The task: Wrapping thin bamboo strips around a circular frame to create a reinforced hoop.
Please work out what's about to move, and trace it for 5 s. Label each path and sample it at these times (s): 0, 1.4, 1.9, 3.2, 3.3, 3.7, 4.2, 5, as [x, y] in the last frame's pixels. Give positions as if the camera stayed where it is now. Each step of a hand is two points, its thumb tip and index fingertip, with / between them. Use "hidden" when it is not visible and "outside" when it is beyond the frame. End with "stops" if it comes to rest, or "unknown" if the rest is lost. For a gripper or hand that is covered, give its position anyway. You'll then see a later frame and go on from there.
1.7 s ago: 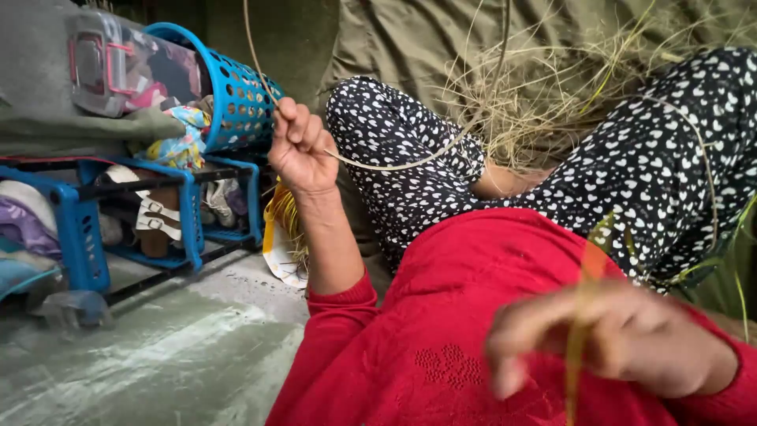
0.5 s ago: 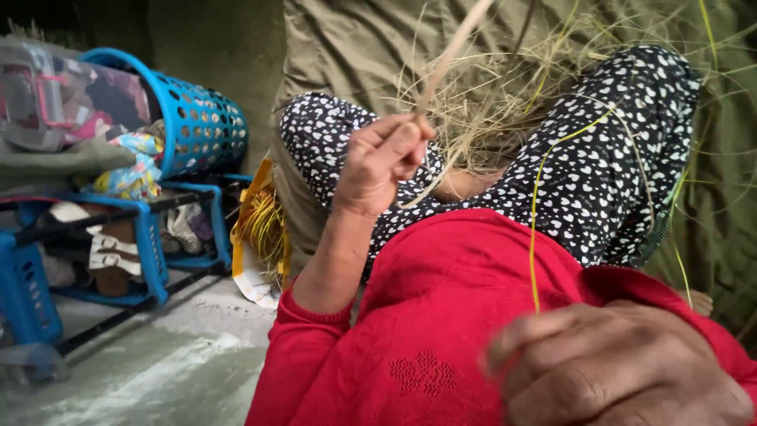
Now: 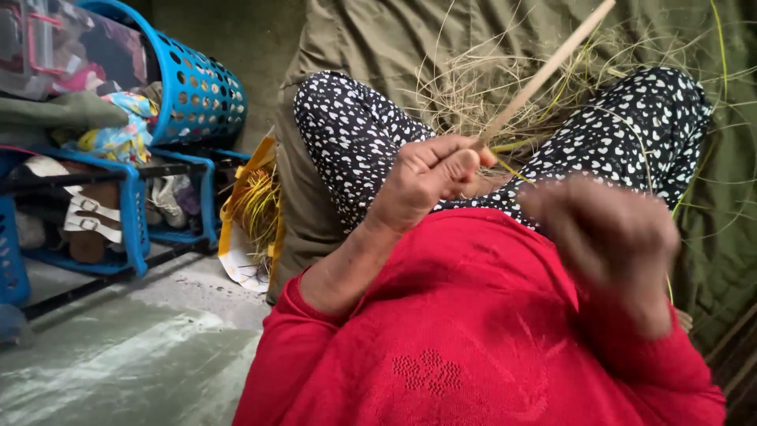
bamboo hoop: [538, 80] [576, 111] [561, 179] [578, 88] [582, 90] [536, 182] [569, 177] [589, 89]
thin yellow binding strip: [511, 170] [514, 158] [497, 188] [498, 109] [501, 114] [501, 111] [500, 107] [504, 100]
left hand: [477, 159]/[492, 158] [508, 162]/[506, 158] [485, 198]/[482, 195] [493, 113]/[496, 107] [496, 118]/[495, 110] [488, 121]/[488, 109] [493, 115]/[506, 98] [499, 103]/[494, 106]
right hand: [540, 200]/[542, 214] [539, 162]/[534, 166] [505, 158]/[500, 167] [504, 118]/[491, 112] [509, 120]/[495, 116] [519, 84]/[536, 106] [504, 88]/[495, 81] [496, 125]/[488, 128]

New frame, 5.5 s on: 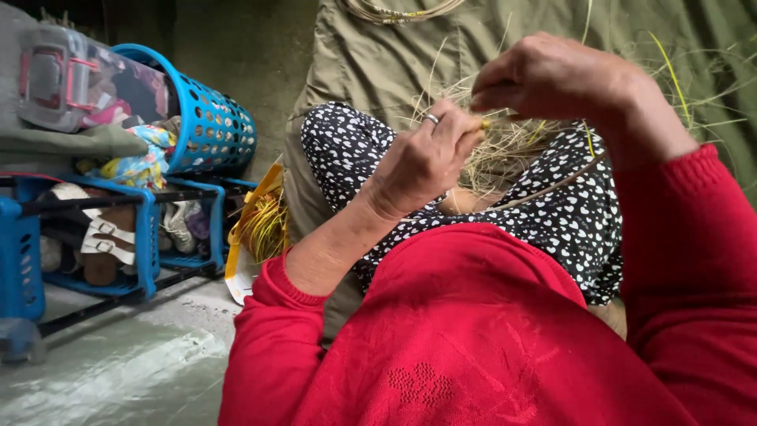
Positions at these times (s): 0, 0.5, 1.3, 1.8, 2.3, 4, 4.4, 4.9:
bamboo hoop: [554, 187] [553, 105] [554, 99] [550, 186] [542, 79] [538, 121] [531, 95] [528, 112]
thin yellow binding strip: [486, 122] [480, 117] [481, 109] [478, 112] [465, 95] [481, 106] [472, 99] [477, 112]
left hand: [474, 127]/[472, 120] [475, 123]/[479, 120] [474, 113]/[473, 112] [469, 123]/[462, 107] [452, 106]/[460, 91] [463, 127]/[468, 120] [446, 107]/[463, 101] [462, 126]/[453, 111]

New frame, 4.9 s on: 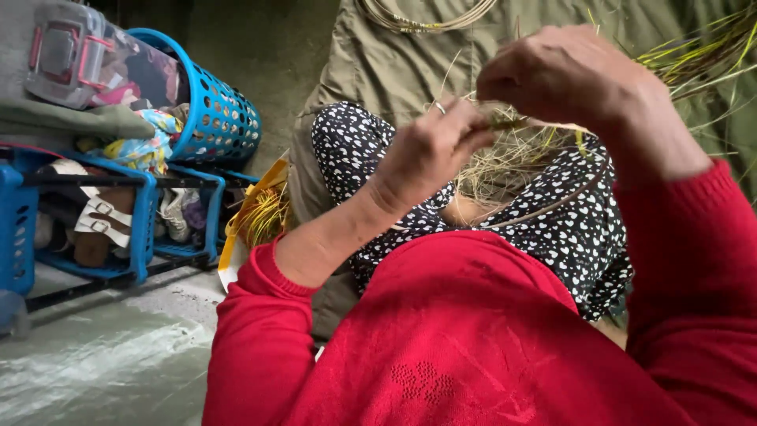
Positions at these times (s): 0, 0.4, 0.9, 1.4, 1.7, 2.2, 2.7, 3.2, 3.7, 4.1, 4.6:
bamboo hoop: [556, 125] [532, 208] [530, 107] [515, 116] [531, 100] [526, 216] [535, 129] [536, 105] [530, 219] [489, 107] [530, 95]
thin yellow binding strip: [504, 122] [488, 106] [488, 109] [493, 119] [489, 102] [490, 115] [492, 128] [489, 106] [466, 124] [475, 110] [476, 102]
left hand: [489, 133]/[481, 118] [468, 114]/[476, 114] [470, 125]/[463, 121] [461, 125]/[471, 113] [446, 113]/[463, 108] [462, 130]/[456, 131] [451, 140]/[460, 128] [436, 117]/[455, 112] [456, 132]/[452, 129] [431, 119]/[444, 114] [442, 113]/[444, 113]
right hand: [491, 84]/[496, 99] [499, 120]/[500, 117] [482, 127]/[495, 146] [472, 71]/[474, 51] [464, 146]/[469, 124] [468, 97]/[485, 116] [526, 58]/[537, 52] [449, 148]/[448, 129] [457, 101]/[464, 110] [472, 55]/[475, 57] [451, 144]/[442, 148]

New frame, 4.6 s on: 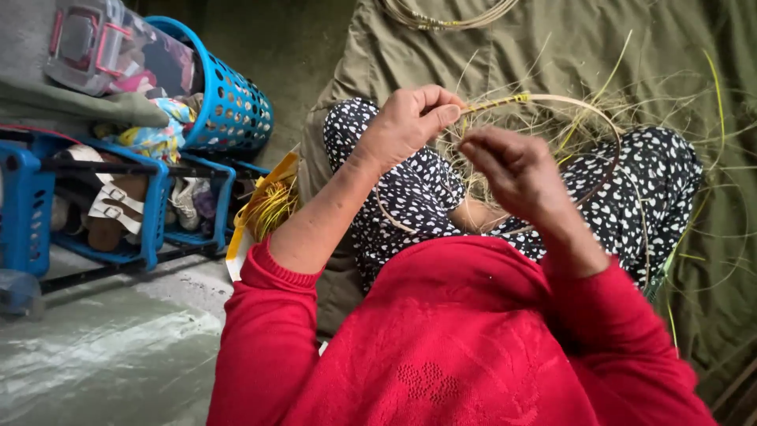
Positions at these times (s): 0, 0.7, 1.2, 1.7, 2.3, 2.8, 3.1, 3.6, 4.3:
bamboo hoop: [554, 98] [499, 109] [566, 111] [523, 126] [578, 110] [549, 126] [562, 114] [533, 120] [578, 110]
thin yellow binding strip: [497, 103] [475, 115] [498, 116] [485, 132] [519, 111] [504, 123] [514, 116] [520, 121] [527, 111]
left hand: [461, 113]/[463, 113] [457, 117]/[466, 112] [465, 118]/[473, 122] [474, 145]/[474, 129] [473, 127]/[477, 128] [489, 143]/[496, 124] [487, 130]/[490, 120] [504, 128]/[503, 124] [507, 119]/[506, 116]
right hand: [469, 145]/[459, 148] [494, 106]/[502, 105] [467, 145]/[459, 152] [486, 103]/[493, 105] [493, 155]/[500, 133] [526, 87]/[533, 88] [573, 79]/[588, 82] [557, 107]/[557, 128] [513, 145]/[510, 129]

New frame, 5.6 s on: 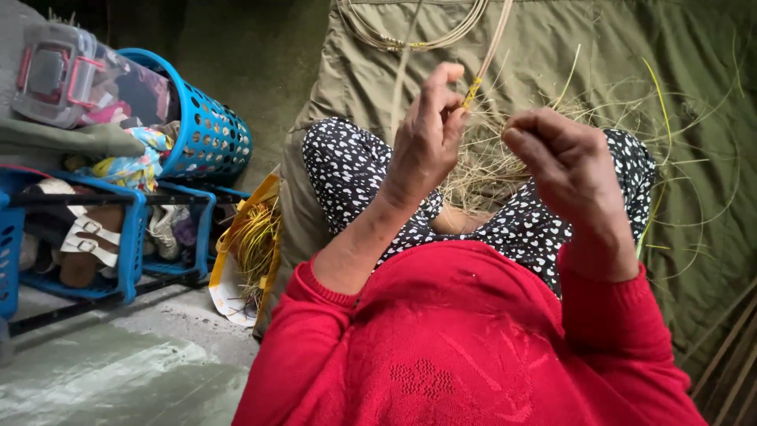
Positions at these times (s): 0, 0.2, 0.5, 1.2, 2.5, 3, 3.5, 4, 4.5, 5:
bamboo hoop: [491, 53] [485, 50] [496, 60] [547, 85] [573, 102] [580, 110] [578, 109] [570, 107] stops
thin yellow binding strip: [472, 92] [468, 92] [464, 103] [508, 143] [539, 163] [549, 165] [541, 164] [541, 161] [541, 165] [538, 154]
left hand: [461, 108]/[457, 72] [457, 111]/[454, 97] [460, 114]/[458, 113] [498, 148]/[495, 146] [521, 165]/[516, 159] [535, 165]/[532, 159] [533, 163]/[534, 157] [531, 162]/[535, 148] stops
right hand: [507, 140]/[501, 139] [497, 173]/[497, 175] [519, 164]/[517, 159] [528, 122]/[520, 112] [524, 153]/[534, 109] [532, 155]/[532, 164] [535, 154]/[538, 162] [534, 150]/[536, 156] [542, 142]/[538, 156] [537, 148]/[533, 154]

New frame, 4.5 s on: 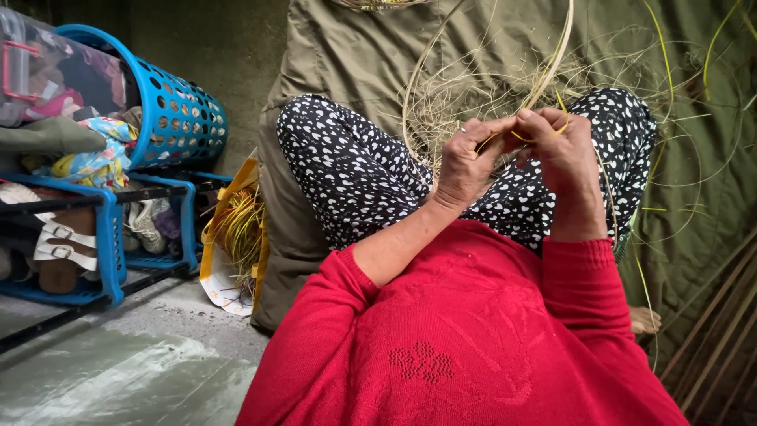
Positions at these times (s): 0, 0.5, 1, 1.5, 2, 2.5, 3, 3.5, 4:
bamboo hoop: [551, 71] [548, 68] [457, 20] [474, 45] [483, 50] [420, 36] [443, 50] [470, 55] [502, 64]
thin yellow binding strip: [523, 137] [519, 126] [448, 68] [457, 83] [463, 101] [412, 82] [442, 97] [463, 110] [475, 115]
left hand: [508, 137]/[516, 125] [512, 133]/[515, 121] [445, 79]/[441, 53] [448, 104]/[456, 94] [451, 111]/[458, 95] [413, 111]/[425, 84] [442, 132]/[444, 94] [462, 145]/[463, 103] [462, 143]/[458, 109]
right hand: [523, 112]/[519, 127] [518, 119]/[514, 125] [473, 218]/[458, 208] [500, 142]/[500, 105] [479, 133]/[467, 123] [556, 101]/[549, 86] [484, 129]/[480, 106] [466, 138]/[457, 139] [481, 134]/[469, 135]

